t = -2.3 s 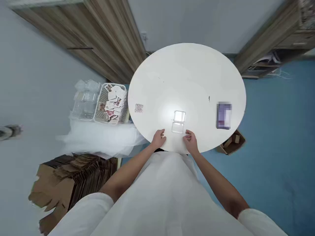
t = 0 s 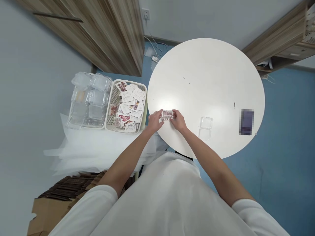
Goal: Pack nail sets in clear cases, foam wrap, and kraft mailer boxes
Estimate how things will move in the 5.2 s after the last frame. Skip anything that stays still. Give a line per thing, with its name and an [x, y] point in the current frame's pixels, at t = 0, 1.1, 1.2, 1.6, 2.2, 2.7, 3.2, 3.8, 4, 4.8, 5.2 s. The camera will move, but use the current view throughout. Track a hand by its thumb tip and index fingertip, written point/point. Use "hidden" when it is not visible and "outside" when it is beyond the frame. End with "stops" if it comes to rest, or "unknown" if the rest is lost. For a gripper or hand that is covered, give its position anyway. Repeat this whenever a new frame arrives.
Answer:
card of pink press-on nails: [167, 115] [207, 137] [207, 137] [206, 136] [206, 135] [206, 136] [212, 143] [223, 151] [224, 151] [228, 151] [234, 152]
clear hinged plastic case: [205, 129] [205, 129] [205, 129] [205, 129] [205, 129] [205, 131] [211, 137] [221, 144] [222, 144] [225, 146] [230, 149]
left hand: [163, 123]/[163, 111] [199, 141]/[202, 131] [199, 140]/[201, 131] [198, 139]/[201, 130] [200, 142]/[199, 129] [198, 138]/[196, 131] [201, 141]/[200, 137] [213, 148]/[209, 142] [213, 147]/[210, 142] [216, 146]/[214, 141] [219, 145]/[221, 142]
right hand: [172, 120]/[172, 112] [207, 142]/[208, 132] [207, 141]/[208, 132] [206, 140]/[207, 131] [207, 142]/[209, 131] [209, 139]/[208, 131] [217, 147]/[214, 136] [229, 156]/[225, 141] [231, 155]/[225, 139] [242, 142]/[230, 138] [237, 149]/[230, 138]

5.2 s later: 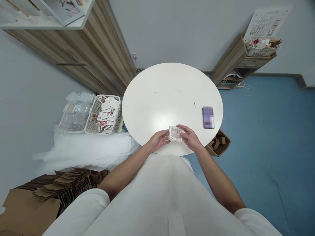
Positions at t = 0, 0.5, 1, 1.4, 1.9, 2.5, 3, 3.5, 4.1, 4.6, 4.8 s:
card of pink press-on nails: [176, 134] [177, 133] [179, 134] [181, 134] [180, 136] [152, 129] [132, 122] [131, 120] [131, 117] stops
clear hinged plastic case: [176, 134] [177, 133] [179, 134] [181, 134] [180, 136] [153, 129] [133, 122] [132, 121] [132, 117] stops
left hand: [167, 131]/[172, 131] [173, 137]/[174, 137] [174, 137]/[173, 137] [177, 137]/[175, 135] [178, 145]/[176, 129] [150, 136]/[146, 126] [131, 129]/[130, 122] [130, 127]/[129, 121] [131, 124]/[128, 117] [131, 125]/[126, 116] [132, 126]/[125, 116]
right hand: [181, 133]/[178, 126] [182, 134]/[182, 125] [183, 136]/[183, 132] [185, 136]/[186, 130] [185, 139]/[186, 129] [158, 136]/[154, 127] [138, 127]/[135, 121] [135, 126]/[136, 120] [134, 123]/[135, 116] [134, 124]/[136, 116] [136, 127]/[139, 118]

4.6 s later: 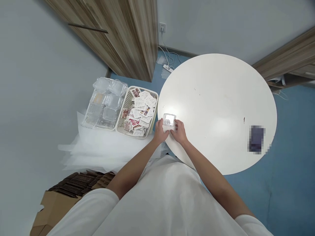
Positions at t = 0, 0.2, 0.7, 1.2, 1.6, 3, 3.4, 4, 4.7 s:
white foam wrap sheet: [112, 147] [112, 147] [112, 147] [112, 147] [112, 147] [117, 145] [117, 149] [116, 152] [157, 141]
left hand: [168, 131]/[162, 118] [168, 132]/[162, 119] [170, 143]/[161, 133] [147, 154]/[140, 148] [143, 158]/[136, 152] [131, 161]/[131, 158] [125, 159]/[112, 161] [118, 160]/[124, 152] [150, 149]/[141, 141]
right hand: [172, 131]/[174, 120] [174, 135]/[178, 124] [187, 147]/[187, 136] [163, 159]/[158, 154] [141, 151]/[133, 145] [120, 150]/[121, 146] [108, 153]/[111, 148] [102, 182]/[108, 174] [183, 155]/[186, 143]

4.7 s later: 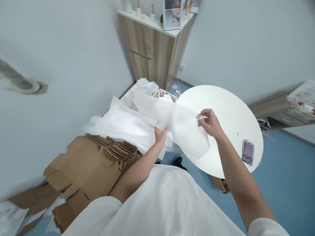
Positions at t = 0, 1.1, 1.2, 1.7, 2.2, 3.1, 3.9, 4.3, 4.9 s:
card of pink press-on nails: [181, 118] [181, 118] [181, 118] [181, 118] [181, 118] [181, 119] [213, 147] stops
clear hinged plastic case: [181, 118] [181, 118] [181, 118] [181, 118] [181, 118] [181, 119] [213, 147] stops
white foam wrap sheet: [175, 123] [210, 139] [210, 139] [212, 136] [214, 136] stops
left hand: [168, 127]/[162, 122] [204, 136]/[201, 129] [204, 135]/[201, 128] [206, 152]/[206, 142] [203, 146]/[201, 135] [177, 120]/[177, 118] [211, 147]/[210, 145] [211, 148]/[211, 146] [205, 164]/[206, 154]
right hand: [198, 121]/[201, 114] [222, 158]/[221, 153] [221, 159]/[222, 152] [216, 154]/[217, 145] [214, 148]/[216, 141] [184, 124]/[185, 120] [218, 159]/[217, 150] [218, 159]/[216, 150] [214, 161]/[211, 160]

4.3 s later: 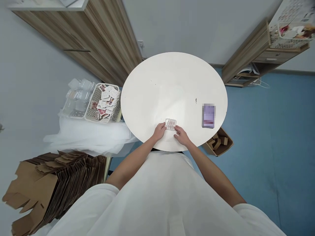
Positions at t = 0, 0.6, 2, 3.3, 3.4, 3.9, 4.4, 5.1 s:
white foam wrap sheet: [170, 113] [170, 114] [167, 115] [166, 119] [166, 118] [167, 117] [167, 117] [166, 121]
left hand: [165, 127]/[167, 124] [162, 145]/[163, 135] [154, 130]/[156, 127] [161, 138]/[162, 134] [162, 134]/[162, 133] [156, 127]/[155, 128] [154, 126]/[152, 125] [160, 137]/[163, 129]
right hand: [175, 135]/[173, 127] [172, 138]/[171, 138] [178, 130]/[178, 126] [167, 139]/[168, 136] [168, 136]/[169, 135] [171, 126]/[171, 129] [177, 129]/[178, 125] [170, 138]/[168, 131]

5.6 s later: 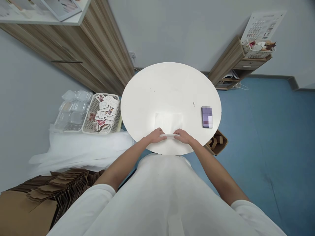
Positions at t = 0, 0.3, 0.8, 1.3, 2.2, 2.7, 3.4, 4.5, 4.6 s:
left hand: [166, 138]/[166, 137] [157, 133]/[155, 135] [153, 134]/[153, 130] [166, 142]/[170, 135] [169, 143]/[171, 132] [167, 144]/[171, 136] unknown
right hand: [175, 137]/[174, 137] [178, 131]/[177, 129] [182, 131]/[183, 127] [176, 136]/[180, 131] [173, 132]/[173, 130] [173, 136]/[173, 127] [170, 137]/[170, 128] [170, 133]/[168, 128] [170, 133]/[168, 129]

